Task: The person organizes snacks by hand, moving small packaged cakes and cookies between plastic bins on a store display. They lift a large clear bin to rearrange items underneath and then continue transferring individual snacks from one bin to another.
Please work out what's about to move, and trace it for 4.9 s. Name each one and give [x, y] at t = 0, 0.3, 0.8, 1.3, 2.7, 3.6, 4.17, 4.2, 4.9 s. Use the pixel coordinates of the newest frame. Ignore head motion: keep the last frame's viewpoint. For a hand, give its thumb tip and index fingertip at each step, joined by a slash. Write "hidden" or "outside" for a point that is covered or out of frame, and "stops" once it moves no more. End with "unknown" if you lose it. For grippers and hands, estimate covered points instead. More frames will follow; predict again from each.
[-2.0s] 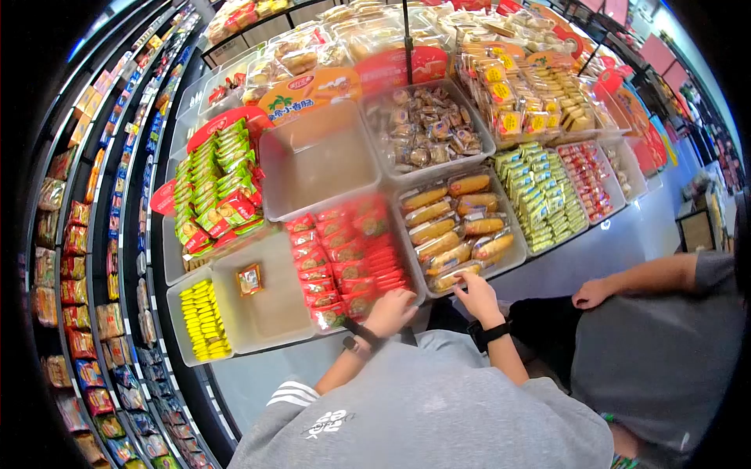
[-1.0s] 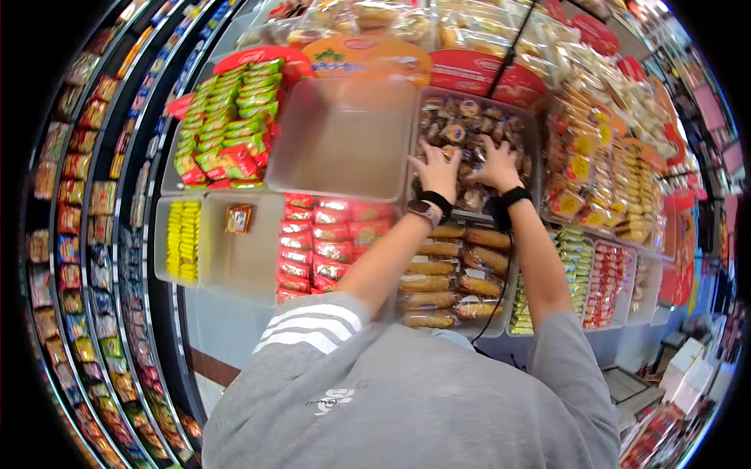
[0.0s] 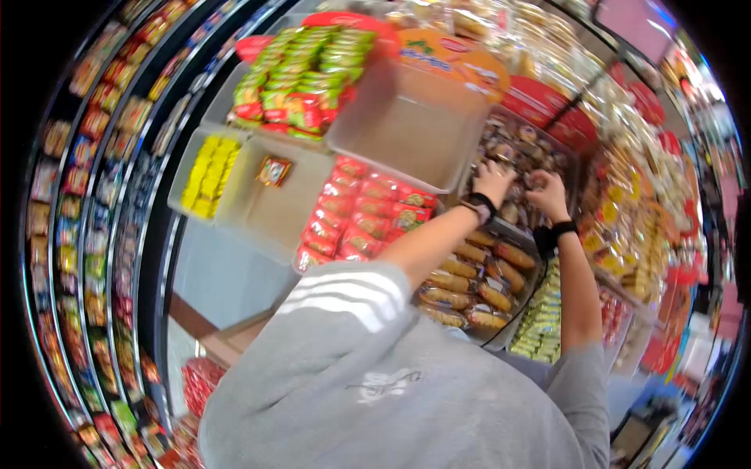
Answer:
long yellow cake in clear wrapper: [507, 274] [507, 274] [507, 274] [507, 274] [507, 274] [507, 274] [507, 274] [507, 274] [527, 276]
handful of small wrapped brown cakes: [499, 171] [502, 157] hidden hidden hidden [421, 170] stops
handful of small wrapped brown cakes: [535, 184] [557, 179] hidden hidden [433, 159] stops
handful of small wrapped brown cakes: hidden hidden hidden hidden [508, 155] [428, 96] [388, 138] stops
handful of small wrapped brown cakes: hidden hidden hidden hidden [531, 175] [503, 123] hidden hidden hidden
left hand: [501, 184]/[513, 172] [501, 173]/[514, 161] [404, 148]/[409, 141] [468, 161]/[467, 137] [496, 184]/[516, 155] [429, 115]/[438, 86] [417, 169]/[424, 143] [426, 180]/[434, 158] [471, 305]/[487, 286]
right hand: [529, 190]/[533, 175] [547, 179]/[554, 168] [415, 165]/[424, 143] [509, 183]/[534, 147] [520, 184]/[542, 164] [505, 128]/[527, 100] [503, 207]/[509, 200] [517, 220]/[521, 219] [545, 279]/[545, 277]

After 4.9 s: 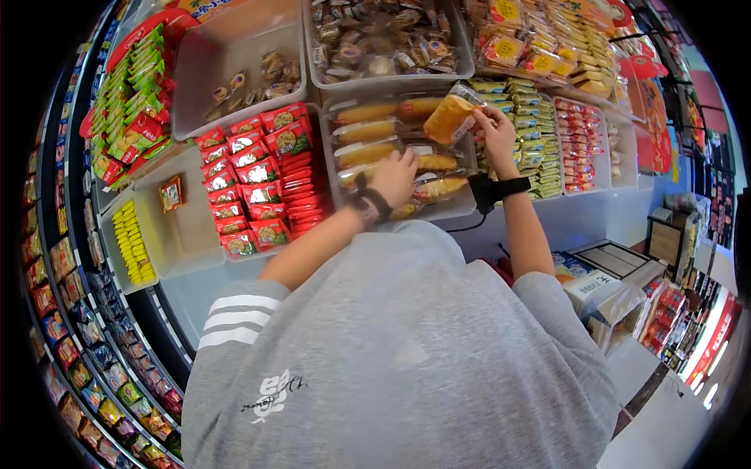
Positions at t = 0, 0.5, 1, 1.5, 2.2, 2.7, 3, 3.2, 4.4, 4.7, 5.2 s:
long yellow cake in clear wrapper: [451, 118] [460, 113] [432, 130] [423, 124] [429, 132] stops
long yellow cake in clear wrapper: [379, 189] [379, 189] [379, 189] [379, 189] [379, 189] [379, 189] [366, 197] [362, 168] [375, 189] [371, 194] [363, 207]
long yellow cake in clear wrapper: [402, 210] [402, 210] [402, 210] [402, 210] [402, 210] [402, 210] [402, 210] [402, 210] [391, 219] [361, 195] [409, 163]
left hand: [410, 182]/[414, 153] [407, 182]/[414, 155] [408, 181]/[415, 156] [405, 181]/[413, 155] [362, 196]/[362, 177] [361, 233]/[360, 213] [363, 245]/[359, 222] [361, 239]/[355, 221] [353, 241]/[351, 233] [328, 216]/[333, 219] [337, 211]/[334, 196]
right hand: [473, 110]/[473, 110] [492, 128]/[485, 124] [460, 142]/[463, 128] [432, 132]/[434, 107] [443, 184]/[447, 178] [381, 187]/[383, 180] [349, 196]/[350, 190] [399, 171]/[396, 163] [406, 182]/[400, 166] [397, 191]/[396, 140] [403, 187]/[403, 150]

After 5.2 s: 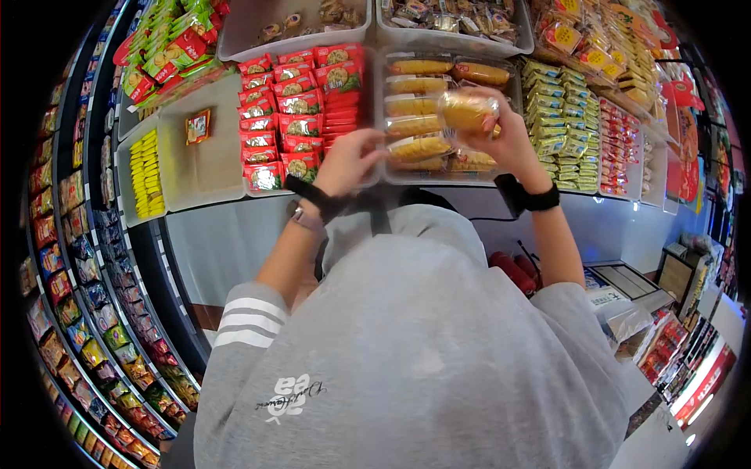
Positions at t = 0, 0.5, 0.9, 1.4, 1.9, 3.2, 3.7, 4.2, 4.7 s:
long yellow cake in clear wrapper: [468, 111] [426, 169] [404, 169] [431, 171] stops
left hand: [383, 150]/[381, 135] [393, 165]/[398, 161] [388, 144]/[402, 119] [442, 144]/[448, 122] [442, 142]/[443, 138] [438, 176]/[429, 119] [433, 53]/[428, 11] [426, 63]/[424, 18] [425, 66]/[426, 16]
right hand: [462, 130]/[469, 92] [438, 173]/[428, 149] [417, 165]/[411, 153] [483, 151]/[486, 138] [490, 158]/[492, 157] [470, 137]/[472, 91] outside outside [457, 2]/outside

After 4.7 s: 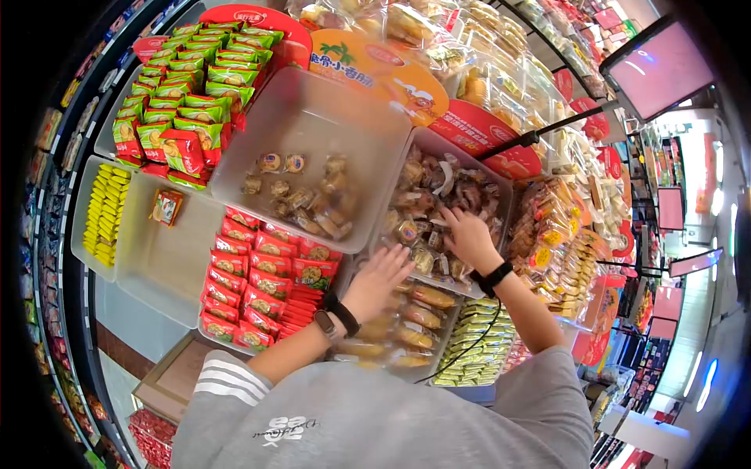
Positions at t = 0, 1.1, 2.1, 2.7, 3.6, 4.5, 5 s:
large clear square plastic bin: [444, 213] [444, 213] [444, 213] [444, 213] [436, 212] [445, 215] [419, 164]
handful of small wrapped brown cakes: hidden [467, 216] [330, 152] [338, 158] [338, 158] hidden hidden
left hand: [391, 298]/[415, 258] [392, 300]/[417, 260] [391, 297]/[410, 261] [391, 296]/[418, 262] [386, 250]/[390, 254] [350, 264]/[365, 269] [318, 230]/[352, 233]
right hand: [448, 234]/[444, 209] [456, 239]/[476, 188] [328, 192]/[346, 141] [447, 216]/[450, 190] [472, 283]/[469, 284] [508, 324]/[522, 293] [381, 256]/[445, 183]

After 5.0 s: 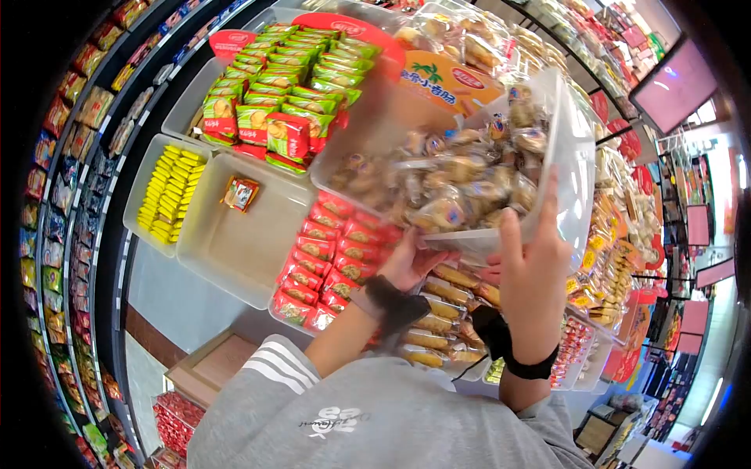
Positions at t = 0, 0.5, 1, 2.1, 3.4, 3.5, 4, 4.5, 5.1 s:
large clear square plastic bin: [499, 170] [491, 164] [478, 157] [407, 130] [420, 112] [418, 113] [442, 192] [483, 285] [485, 275]
left hand: [417, 218]/[443, 224] [402, 208]/[423, 230] [355, 215]/[330, 193] [327, 159]/[319, 146] [306, 168]/[332, 135] [316, 176]/[334, 154] [383, 281]/[400, 268] [475, 376]/[483, 371] [431, 303]/[413, 274]
right hand: [511, 213]/[548, 170] [470, 178]/[520, 141] [421, 166]/[482, 131] [456, 190]/[469, 188] [493, 192]/[523, 179] [502, 197]/[526, 183] [538, 306]/[557, 290] [516, 343]/[512, 340] [526, 353]/[534, 347]

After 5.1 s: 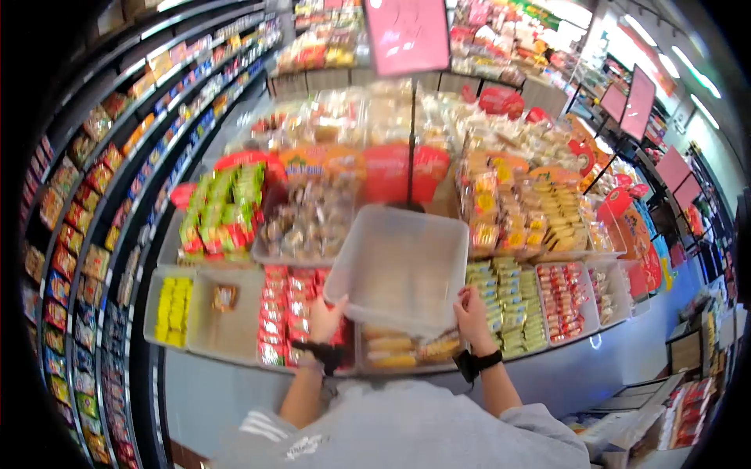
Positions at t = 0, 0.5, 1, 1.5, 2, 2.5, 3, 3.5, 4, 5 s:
large clear square plastic bin: [399, 267] [403, 259] [411, 242] [407, 226] stops
clear bin of long yellow cakes: [411, 348] [411, 348] [411, 348] [411, 348] [411, 348] [411, 348] [411, 348] [412, 339] [412, 329] [398, 318]
left hand: [348, 298]/[335, 289] [356, 295]/[340, 289] [370, 265]/[357, 262] [389, 265]/[387, 260] [392, 258]/[385, 248] [393, 286]/[390, 280] [366, 371]/[369, 393] [372, 383]/[377, 393] [372, 377]/[378, 378] [391, 296]/[391, 264]
right hand: [457, 300]/[461, 291] [465, 274]/[471, 265] [462, 272]/[458, 261] [442, 252]/[441, 236] [445, 238]/[440, 230] [449, 254]/[452, 247] [454, 364]/[451, 374] [462, 379]/[455, 379] [455, 371]/[450, 369] [420, 220]/[391, 220]

